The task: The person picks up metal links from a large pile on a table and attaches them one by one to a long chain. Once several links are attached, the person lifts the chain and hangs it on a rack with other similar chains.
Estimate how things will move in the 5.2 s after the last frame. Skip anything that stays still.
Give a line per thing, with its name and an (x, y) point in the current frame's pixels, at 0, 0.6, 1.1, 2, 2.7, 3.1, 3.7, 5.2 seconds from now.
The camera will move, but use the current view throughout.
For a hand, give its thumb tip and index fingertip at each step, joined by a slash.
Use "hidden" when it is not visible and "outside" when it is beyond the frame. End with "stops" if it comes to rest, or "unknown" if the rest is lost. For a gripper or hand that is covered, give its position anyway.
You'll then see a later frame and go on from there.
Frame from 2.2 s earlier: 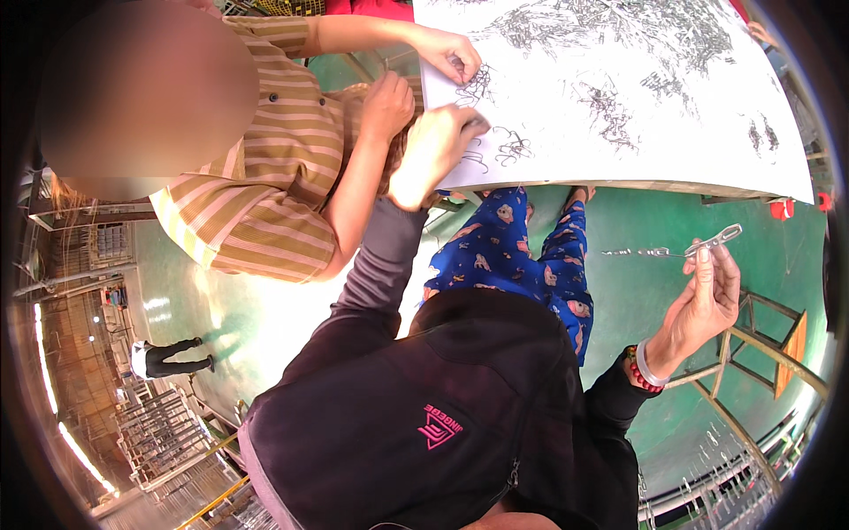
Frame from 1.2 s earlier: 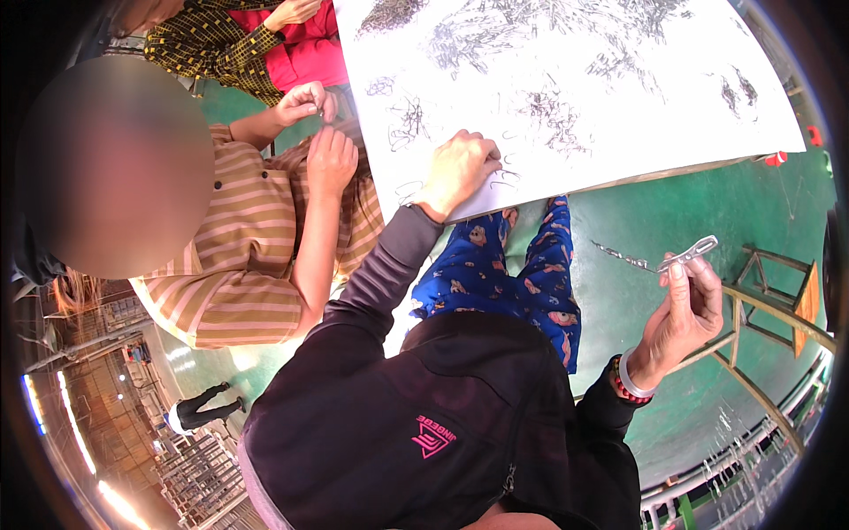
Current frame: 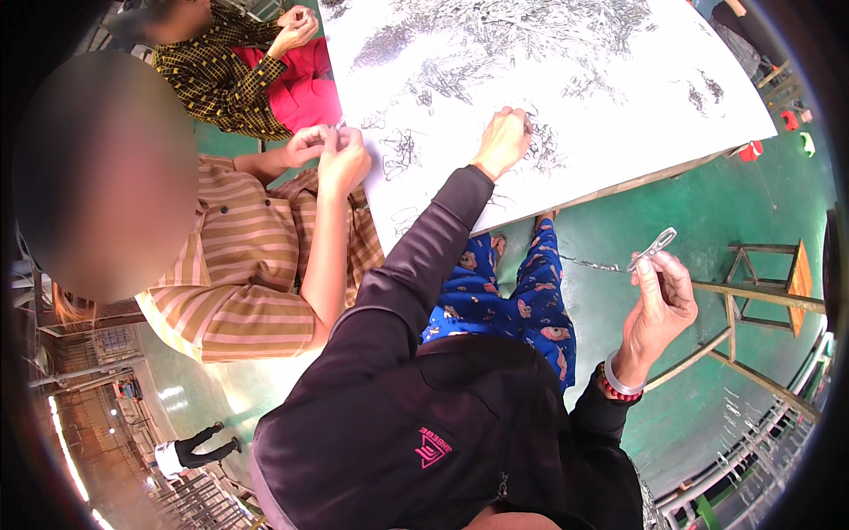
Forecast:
chain of metal links and hooks: (624, 268) (632, 250) (619, 248) (606, 237) (578, 234) (579, 222) hidden (569, 232)
flat slotted silver link: hidden hidden hidden hidden hidden (600, 98) (625, 184) (601, 202)
thin wire hook: hidden hidden hidden (549, 131) (595, 196) (602, 211) (602, 211) hidden
left hand: (530, 137)/(527, 122) (525, 92)/(528, 88) (543, 84)/(540, 77) (553, 129)/(558, 133) (593, 200)/(597, 196) (591, 216)/(593, 213) (592, 213)/(591, 205) (593, 194)/(594, 188)
right hand: (638, 265)/(655, 255) (642, 246)/(657, 236) (636, 244)/(650, 233) (618, 231)/(630, 220) (584, 233)/(593, 223) (603, 113)/(603, 105) (621, 194)/(625, 183) (592, 216)/(605, 201)

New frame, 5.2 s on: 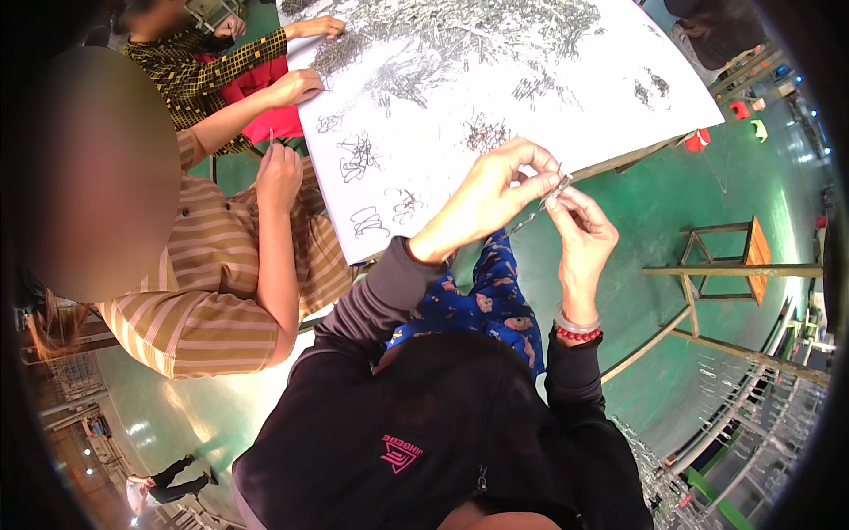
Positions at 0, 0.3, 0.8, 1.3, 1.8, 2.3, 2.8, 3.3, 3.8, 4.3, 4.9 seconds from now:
chain of metal links and hooks: (531, 217) hidden hidden hidden hidden (551, 200) (561, 202) (559, 217) (601, 222) (618, 221) (596, 207)
flat slotted silver link: hidden hidden (555, 86) (605, 159) (604, 179) (584, 181) (596, 179) (601, 191) (656, 208) (669, 202) (651, 191)
thin wire hook: (560, 170) (565, 171) (568, 201) (585, 190) (580, 205) hidden hidden hidden hidden hidden hidden
left hand: (553, 178)/(552, 174) (555, 177)/(556, 172) (552, 198)/(554, 194) (578, 199)/(576, 191) (565, 211)/(564, 204) (488, 145)/(468, 129) (489, 103)/(486, 102) (496, 115)/(495, 100) (499, 172)/(498, 160) (497, 142)/(492, 123) (500, 92)/(481, 85)
right hand: (550, 202)/(563, 187) (562, 199)/(570, 185) (553, 96)/(555, 97) (594, 165)/(602, 152) (593, 187)/(603, 178) (569, 193)/(583, 186) (580, 190)/(595, 181) (585, 205)/(603, 194) (638, 213)/(655, 206) (658, 207)/(672, 202) (636, 196)/(652, 189)

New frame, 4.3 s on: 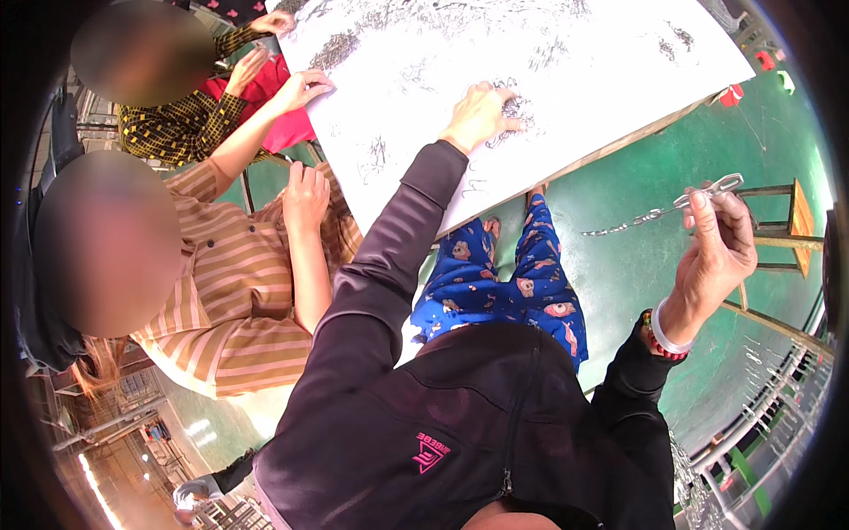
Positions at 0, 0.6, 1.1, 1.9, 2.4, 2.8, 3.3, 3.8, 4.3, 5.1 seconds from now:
chain of metal links and hooks: (653, 215) (627, 200) (624, 202) (600, 203) (581, 206) hidden hidden hidden hidden (596, 191)
flat slotted silver link: (710, 191) (688, 178) (673, 177) (643, 175) (602, 173) hidden hidden hidden hidden hidden
flat slotted silver link: hidden hidden hidden hidden hidden hidden (602, 80) (630, 127) (636, 187) (643, 182)
thin wire hook: hidden hidden hidden (531, 111) (614, 144) (597, 171) (584, 199) (607, 207) (599, 209) hidden
left hand: (519, 122)/(511, 103) (510, 70)/(489, 64) (508, 91)/(503, 75) (531, 116)/(529, 109) (605, 156)/(602, 148) (582, 171)/(583, 168) (570, 211)/(569, 200) (596, 217)/(595, 206) (585, 222)/(584, 210) (508, 100)/(500, 99)
right hand: (696, 197)/(713, 191) (672, 185)/(689, 175) (651, 189)/(672, 176) (625, 185)/(641, 179) (594, 179)/(605, 173) (632, 124)/(622, 119) (612, 81)/(612, 77) (625, 146)/(620, 136) (619, 202)/(634, 187) (625, 198)/(643, 183)

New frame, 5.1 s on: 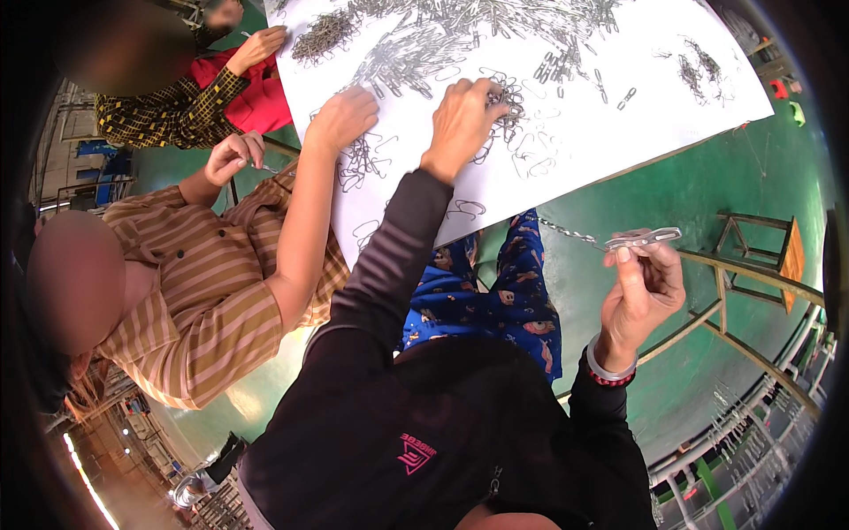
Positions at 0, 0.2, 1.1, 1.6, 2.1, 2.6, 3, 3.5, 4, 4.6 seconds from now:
chain of metal links and hooks: (590, 240) (597, 241) (584, 244) (641, 338) (688, 468) outside outside hidden hidden hidden
flat slotted silver link: (643, 238) (650, 240) (639, 212) (693, 316) (722, 455) hidden outside hidden hidden hidden
thin wire hook: hidden (531, 111) (639, 211) (727, 322) (773, 446) hidden hidden hidden hidden hidden
left hand: (505, 108)/(497, 105) (527, 115)/(521, 109) (643, 181)/(645, 170) (697, 224)/(694, 198) unknown
right hand: (620, 251)/(643, 240) (625, 251)/(649, 243) (618, 234)/(645, 208) (630, 222)/(666, 199) (744, 445)/(757, 456) unknown

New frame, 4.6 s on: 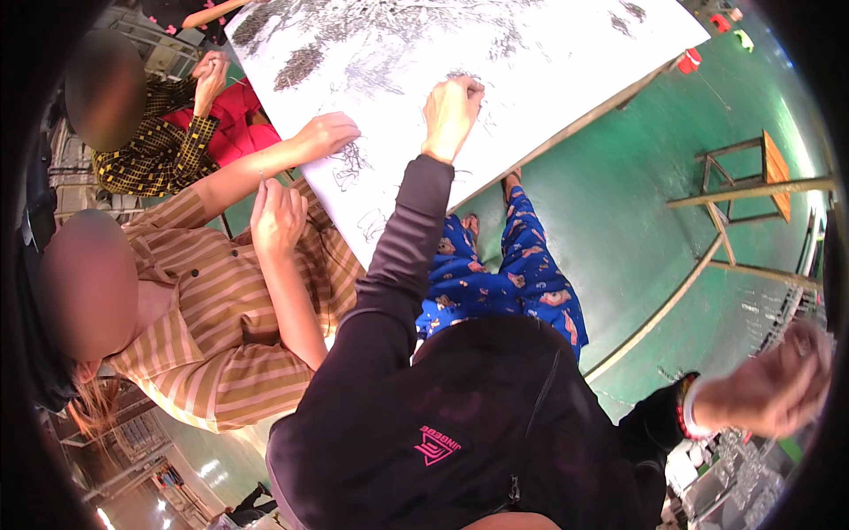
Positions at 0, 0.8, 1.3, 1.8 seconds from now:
flat slotted silver link: (567, 56) (567, 56) (558, 56) (514, 153)
thin wire hook: hidden hidden (461, 93) (521, 140)
left hand: (481, 96)/(479, 90) (507, 112)/(505, 110) (463, 109)/(462, 108) (513, 144)/(515, 139)
right hand: (797, 343)/(819, 327) (594, 62)/(592, 60) (566, 68)/(565, 62) (527, 158)/(529, 140)

